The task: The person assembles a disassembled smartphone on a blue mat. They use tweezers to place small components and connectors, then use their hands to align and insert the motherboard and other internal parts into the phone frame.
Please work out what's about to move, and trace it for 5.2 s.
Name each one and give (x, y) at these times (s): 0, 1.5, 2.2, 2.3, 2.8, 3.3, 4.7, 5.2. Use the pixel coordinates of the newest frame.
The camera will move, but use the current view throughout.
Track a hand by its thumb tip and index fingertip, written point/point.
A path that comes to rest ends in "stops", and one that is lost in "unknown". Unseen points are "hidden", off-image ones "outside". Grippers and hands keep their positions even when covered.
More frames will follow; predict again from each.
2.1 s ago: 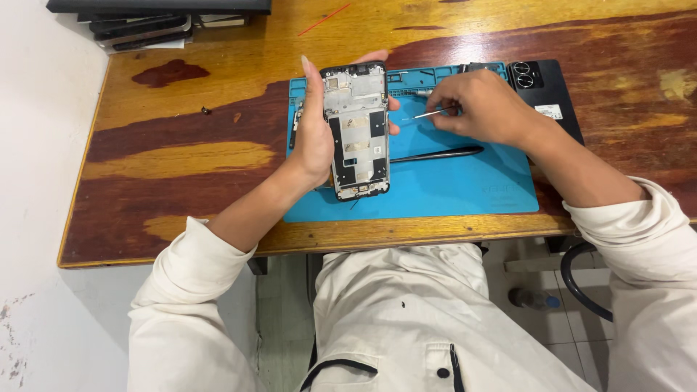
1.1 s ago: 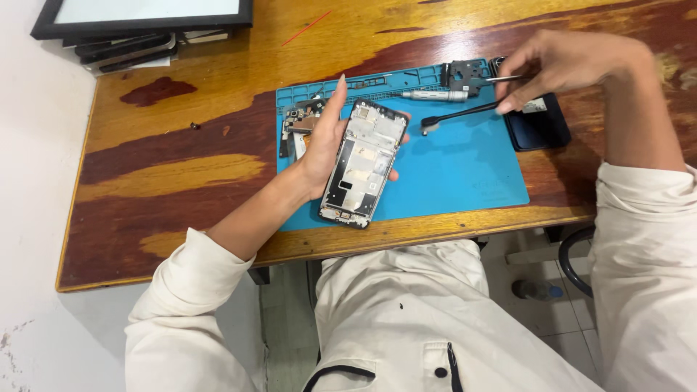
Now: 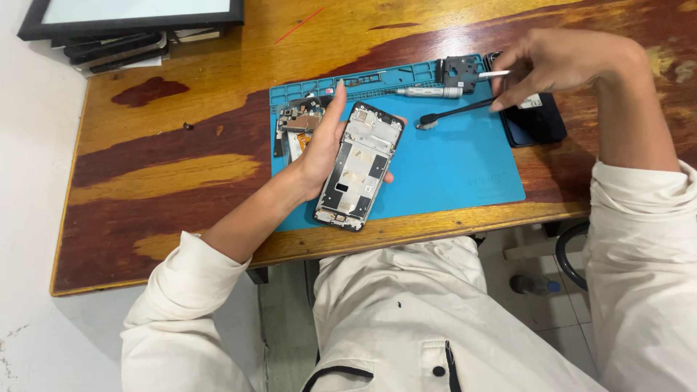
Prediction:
metal pry tool: (492, 74) (526, 59) (518, 67) (513, 72) (526, 64) (524, 64) (510, 62) (431, 121)
black cleaning brush: (477, 106) (500, 92) (492, 100) (491, 106) (497, 102) (492, 103) (484, 93) (500, 85)
tiny phone component: (418, 126) (418, 126) (418, 126) (418, 126) (418, 126) (418, 126) (418, 126) (426, 138)
right hand: (490, 111)/(497, 99) (508, 103)/(517, 91) (503, 107)/(513, 98) (503, 112)/(515, 102) (504, 109)/(517, 93) (506, 106)/(518, 94) (491, 98)/(494, 81) (426, 144)/(419, 129)

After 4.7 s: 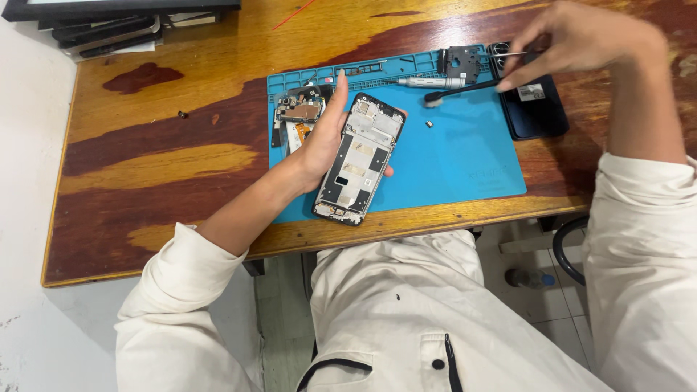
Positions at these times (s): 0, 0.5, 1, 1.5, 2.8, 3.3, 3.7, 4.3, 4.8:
phone frame: (359, 159) (360, 156) (361, 154) (356, 140) (373, 143) (372, 141) (372, 142) (368, 153) (367, 151)
metal pry tool: (512, 54) (431, 113) (437, 113) (422, 66) (416, 74) (426, 82) (433, 73) (425, 74) (426, 79)
black cleaning brush: (485, 85) (502, 78) stops
left hand: (336, 75)/(404, 117) (332, 72)/(406, 109) (328, 71)/(405, 104) (304, 67)/(386, 73) (323, 106)/(389, 77) (326, 110)/(386, 73) (327, 104)/(390, 75) (338, 81)/(396, 98) (343, 81)/(400, 85)
right hand: (492, 91)/(494, 74) (426, 137)/(419, 121) (434, 129)/(427, 117) (416, 83)/(413, 87) (392, 91)/(392, 84) (389, 91)/(389, 88) (387, 91)/(397, 84) (391, 93)/(395, 82) (395, 94)/(399, 85)

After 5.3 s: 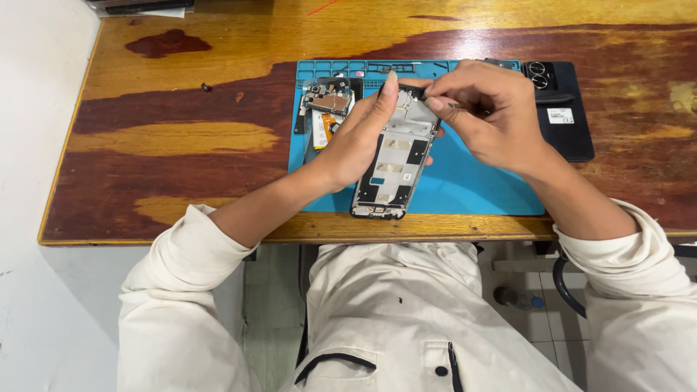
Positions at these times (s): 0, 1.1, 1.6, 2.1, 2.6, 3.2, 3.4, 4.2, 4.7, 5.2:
phone frame: (396, 151) (400, 149) (401, 148) (401, 150) (400, 151) (400, 152) (399, 151) (398, 151) (342, 94) (341, 88)
metal pry tool: (466, 107) (455, 110) (455, 138) (478, 139) (472, 137) (474, 136) (476, 135) (466, 132) (441, 100) (439, 132)
left hand: (386, 78)/(438, 89) (396, 87)/(438, 83) (394, 87)/(444, 82) (395, 96)/(436, 77) (393, 96)/(432, 80) (392, 98)/(430, 82) (392, 98)/(431, 82) (392, 93)/(431, 84) (290, 22)/(358, 45) (289, 21)/(359, 35)
right hand: (433, 101)/(432, 95) (433, 94)/(435, 90) (435, 92)/(439, 88) (436, 96)/(444, 94) (432, 102)/(440, 95) (434, 101)/(441, 95) (435, 100)/(439, 96) (430, 94)/(438, 91) (433, 116)/(435, 88) (402, 197)/(390, 186)

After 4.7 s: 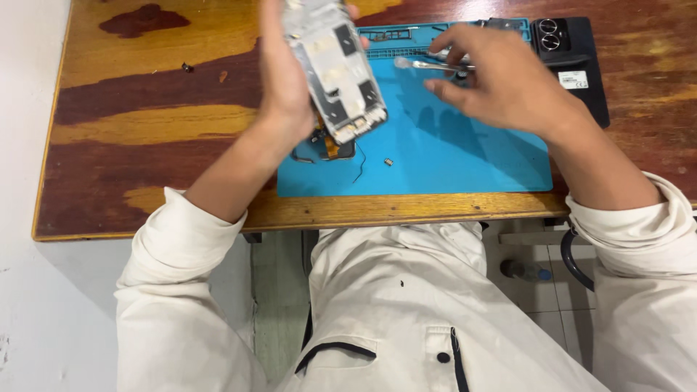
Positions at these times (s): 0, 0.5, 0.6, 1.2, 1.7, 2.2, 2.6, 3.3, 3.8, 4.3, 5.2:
phone frame: (331, 65) (331, 59) (335, 62) (379, 123) (386, 134) (384, 132) (383, 132) (382, 134) (371, 121) (373, 126) (377, 139)
metal pry tool: (441, 66) (439, 103) stops
tiny phone component: (388, 162) (388, 163) (389, 164) (416, 66) (411, 69) (410, 63) (410, 65) (432, 50) hidden hidden (409, 84)
left hand: outside/(346, 7) outside outside (365, 40)/(419, 76) (372, 50)/(425, 91) (363, 44)/(421, 80) (364, 47)/(420, 83) (357, 36)/(424, 84) (337, 19)/(409, 72) (353, 29)/(411, 83) (358, 48)/(415, 100)
right hand: (433, 86)/(435, 54) (401, 175)/(388, 164) (400, 175)/(390, 165) (429, 70)/(428, 67) (421, 73)/(420, 58) (423, 70)/(416, 54) (420, 73)/(416, 56) (440, 56)/(438, 48) (453, 105)/(431, 63) (436, 73)/(429, 32) (417, 80)/(420, 72)

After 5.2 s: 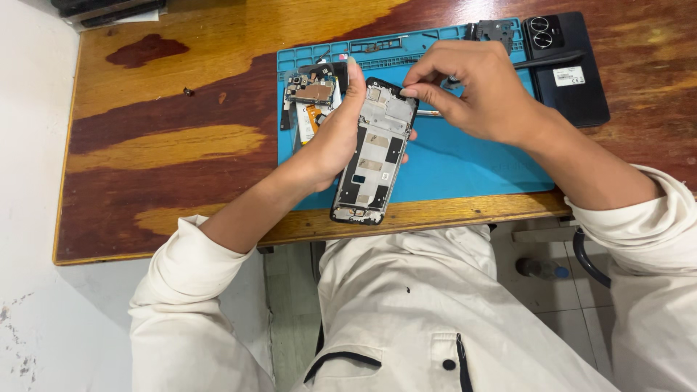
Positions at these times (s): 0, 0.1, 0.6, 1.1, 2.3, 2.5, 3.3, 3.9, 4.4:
left hand: (347, 66)/(410, 110) (346, 64)/(410, 110) (349, 66)/(408, 112) (367, 69)/(414, 109) (391, 86)/(393, 107) (396, 91)/(394, 100) (379, 79)/(390, 93) (378, 74)/(389, 98) (396, 89)/(392, 101)
right hand: (409, 91)/(412, 83) (410, 92)/(412, 85) (408, 95)/(412, 87) (408, 90)/(402, 85) (408, 96)/(410, 97) (413, 95)/(412, 95) (409, 88)/(409, 97) (412, 74)/(416, 104) (414, 98)/(412, 105)

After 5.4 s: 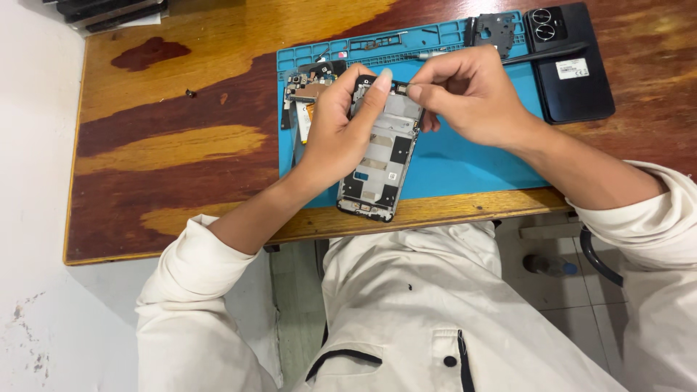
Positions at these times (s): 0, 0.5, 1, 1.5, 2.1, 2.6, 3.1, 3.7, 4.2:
phone frame: (379, 148) (387, 153) (269, 56) (255, 43) (262, 53) (297, 79) (313, 84) (330, 100) (341, 99)
tiny phone component: (401, 88) hidden hidden hidden outside (286, 0) hidden hidden hidden
phone motherboard: (309, 85) (309, 85) (309, 85) (309, 71) (309, 54) outside outside outside (358, 29)
left hand: (389, 84)/(390, 99) (388, 85)/(386, 107) outside outside outside outside (291, 8)/(325, 5) (334, 30)/(345, 51) (303, 18)/(352, 34)
right hand: (411, 92)/(411, 102) (406, 90)/(414, 107) (408, 84)/(414, 81) (323, 123)/(322, 74) (269, 51)/(285, 22) outside (420, 16)/outside (410, 22)/outside (377, 60)/(387, 23)

